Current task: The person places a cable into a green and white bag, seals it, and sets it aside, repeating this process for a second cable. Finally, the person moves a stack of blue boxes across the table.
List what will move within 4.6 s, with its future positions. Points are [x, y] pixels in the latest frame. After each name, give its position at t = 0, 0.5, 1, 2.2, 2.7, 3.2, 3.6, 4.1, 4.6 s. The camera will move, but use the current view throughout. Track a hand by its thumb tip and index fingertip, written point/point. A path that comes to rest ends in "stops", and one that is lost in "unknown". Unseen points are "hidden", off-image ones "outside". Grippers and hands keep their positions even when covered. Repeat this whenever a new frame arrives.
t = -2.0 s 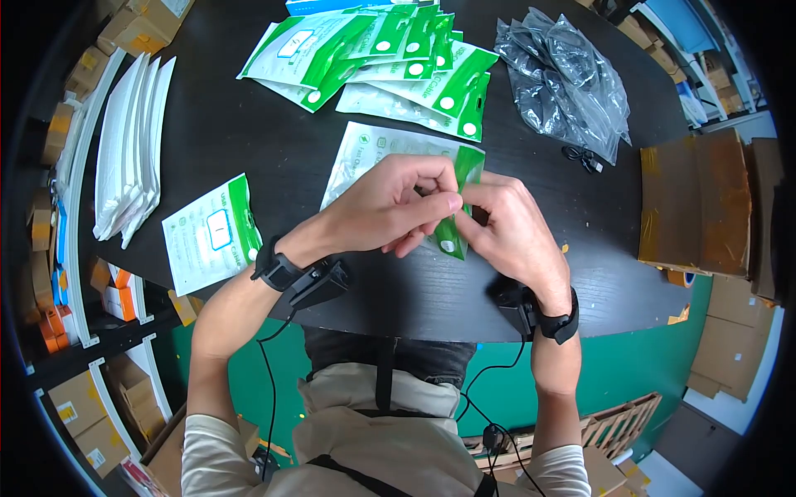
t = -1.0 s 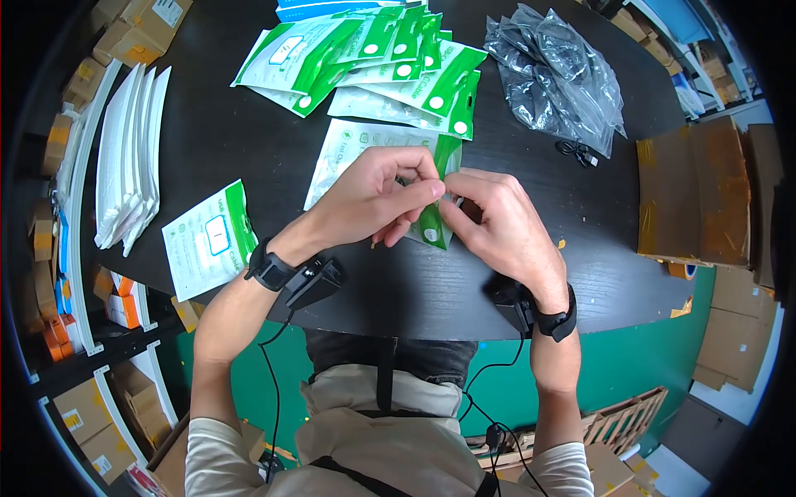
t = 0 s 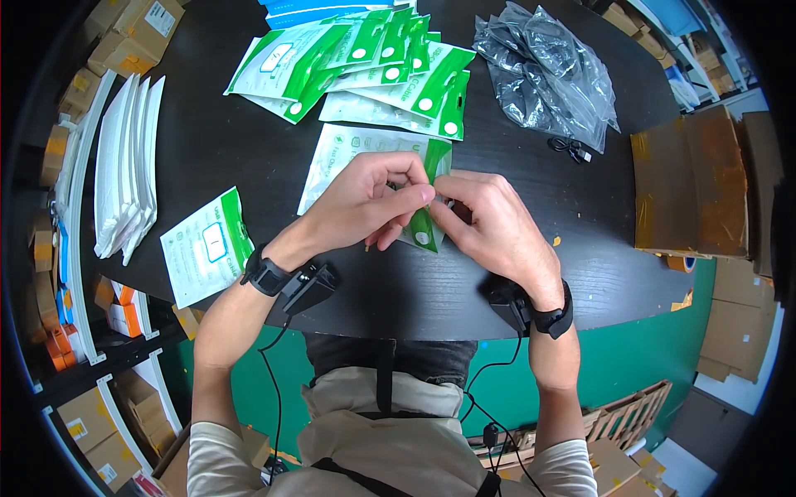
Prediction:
green and white zip bag with cable: [376, 179] [375, 177] [387, 185] [387, 188] [384, 191] [383, 191] [382, 190] [379, 181] [260, 198]
right hand: [432, 205]/[435, 199] [428, 216]/[432, 202] [432, 211]/[444, 203] [434, 208]/[438, 204] [433, 225]/[425, 214] [432, 228]/[421, 220] [430, 222]/[422, 212] [470, 163]/[458, 164] [467, 161]/[462, 122]

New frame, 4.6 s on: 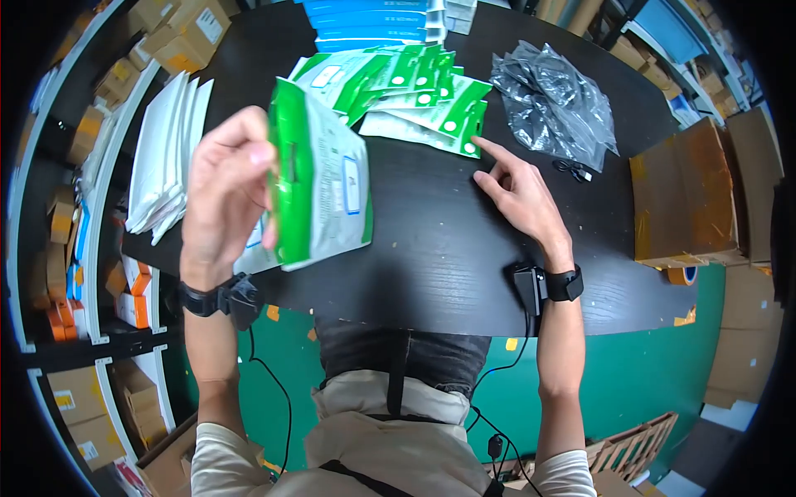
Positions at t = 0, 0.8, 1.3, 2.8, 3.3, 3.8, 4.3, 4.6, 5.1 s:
green and white zip bag with cable: [320, 178] [143, 219] [266, 221] [392, 96] [338, 73] stops
green and white zip bag: [252, 252] [252, 252] [252, 252] [291, 222] [291, 223] [292, 218] [304, 192] [371, 160] [390, 167]
left hand: [264, 141]/[262, 162] [103, 199]/[109, 216] [283, 216]/[274, 224] [339, 263]/[338, 258] [328, 260]/[328, 254] [340, 234]/[314, 230] [329, 225]/[316, 227] [422, 172]/[396, 185] [438, 171]/[418, 187]
right hand: [483, 174]/[479, 142] [479, 178]/[474, 145] [480, 179]/[474, 146] [446, 117]/[441, 111] [411, 66]/[418, 61] [571, 187]/[572, 176] [570, 186]/[580, 171] [571, 176]/[580, 166] [567, 165]/[576, 163]

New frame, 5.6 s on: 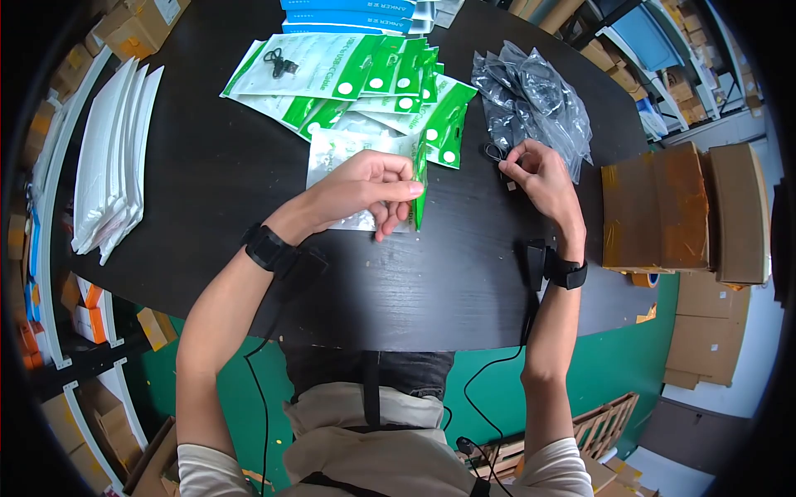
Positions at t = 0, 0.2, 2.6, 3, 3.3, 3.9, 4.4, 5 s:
coiled black cable: [500, 159] [508, 166] [514, 165] [511, 162] [514, 164] [508, 172] stops
right hand: [505, 163]/[515, 167] [516, 169]/[524, 171] [523, 171]/[530, 177] [527, 168]/[531, 169] [529, 167]/[533, 171] [521, 172]/[524, 179] [515, 176]/[526, 170] [509, 181]/[519, 167]

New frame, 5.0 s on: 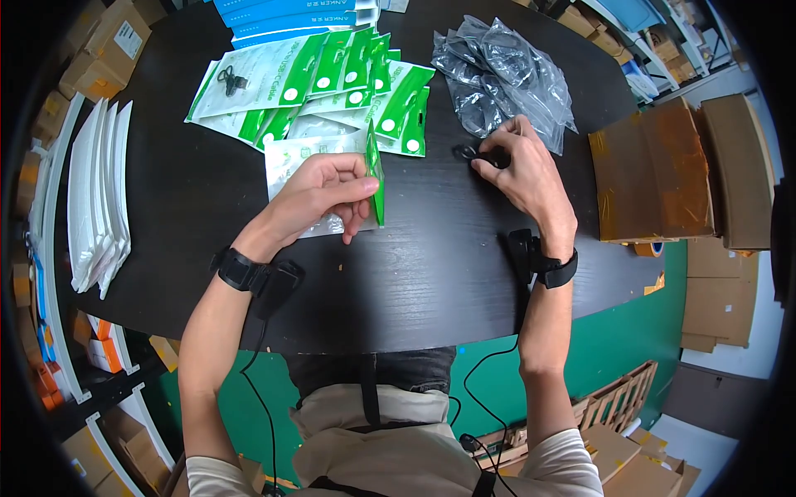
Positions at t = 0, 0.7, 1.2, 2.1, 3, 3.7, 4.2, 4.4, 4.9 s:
green and white zip bag: [323, 183] [330, 183] [330, 183] [334, 182] [331, 183] [334, 181] [342, 185] [359, 195] [373, 191]
coiled black cable: [478, 154] [387, 179] [394, 175] [402, 178] [396, 175] [394, 175] [386, 177] hidden hidden
left hand: [375, 183]/[360, 198] [387, 196]/[382, 206] [382, 191]/[378, 199] [389, 194]/[373, 208] [386, 195]/[372, 207] [383, 191]/[371, 205] [389, 197]/[375, 209] [402, 217]/[386, 228] [415, 232]/[400, 242]
right hand: [481, 162]/[491, 145] [396, 197]/[391, 168] [399, 186]/[402, 157] [421, 188]/[409, 166] [393, 196]/[390, 156] [405, 196]/[408, 181] [398, 192]/[395, 175] [410, 208]/[406, 198] [418, 196]/[420, 181]

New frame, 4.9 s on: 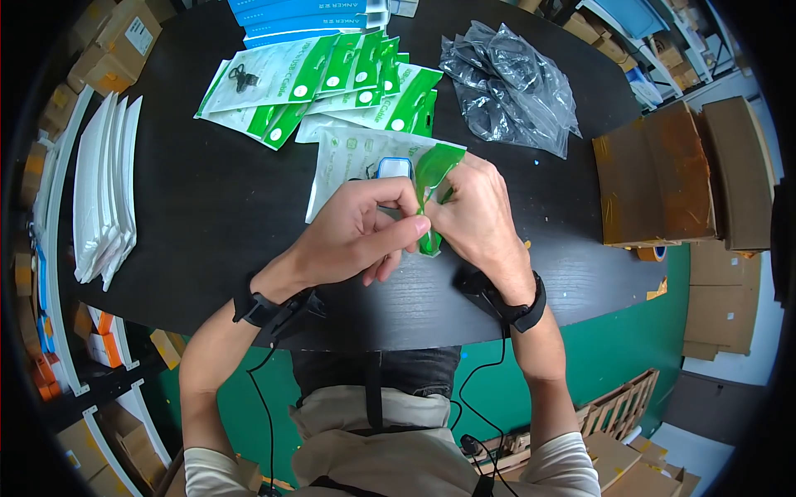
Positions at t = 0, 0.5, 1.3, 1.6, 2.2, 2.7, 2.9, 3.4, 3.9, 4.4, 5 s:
green and white zip bag: [382, 186] [381, 217] [257, 34] [280, 70] [276, 76] [278, 78] [269, 74] stops
left hand: [422, 227]/[408, 238] [426, 247]/[403, 264] [290, 36]/[266, 48] [319, 87]/[302, 92] [311, 123]/[311, 110] [309, 138]/[313, 112] [320, 145]/[326, 113] [385, 201]/[392, 187] [377, 166]/[385, 171] [371, 165]/[378, 168] [372, 165]/[377, 169]
right hand: [426, 194]/[427, 179] [424, 235]/[420, 219] [533, 253]/[537, 225] [526, 249]/[529, 233] [520, 232]/[524, 222] [532, 174]/[528, 169] [516, 200]/[514, 188] [438, 187]/[440, 166] [442, 174]/[446, 164] stops

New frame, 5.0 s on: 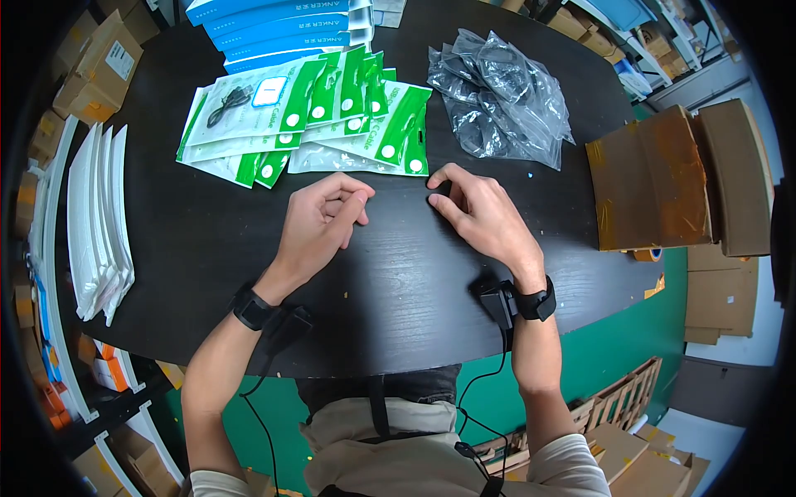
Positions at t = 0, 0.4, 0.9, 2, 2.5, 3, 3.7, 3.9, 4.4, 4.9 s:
green and white zip bag: [252, 103] [252, 103] [252, 103] [252, 103] [248, 113] [316, 134] [508, 122] [511, 114] [495, 102] [495, 102]
coiled black cable: [229, 106] [229, 106] [229, 106] [229, 106] [222, 114] [290, 138] [496, 125] [500, 113] [482, 104] [482, 104]
pile of green and white bags: [312, 124] [312, 124] [312, 124] [312, 124] [292, 121] [349, 146] [508, 133] [511, 125] [489, 111] [489, 111]
pile of gray translucent plastic bags: [500, 99] [500, 99] [500, 82] [540, 54] stops
left hand: [365, 197]/[370, 199] [367, 198]/[374, 199] [369, 200]/[370, 207] [299, 175]/[314, 178] [226, 125]/[206, 97] [292, 175]/[261, 126] [480, 177]/[468, 112] [483, 160]/[474, 99] [402, 147]/[401, 129] [332, 132]/[336, 141]
right hand: [434, 197]/[437, 184] [449, 183]/[447, 164] [495, 130]/[468, 91] [437, 66]/[432, 26] [306, 170]/[307, 118] [393, 192]/[385, 135] [539, 169]/[548, 118] [539, 158]/[549, 109] [541, 141]/[553, 98] [463, 299]/[460, 257]

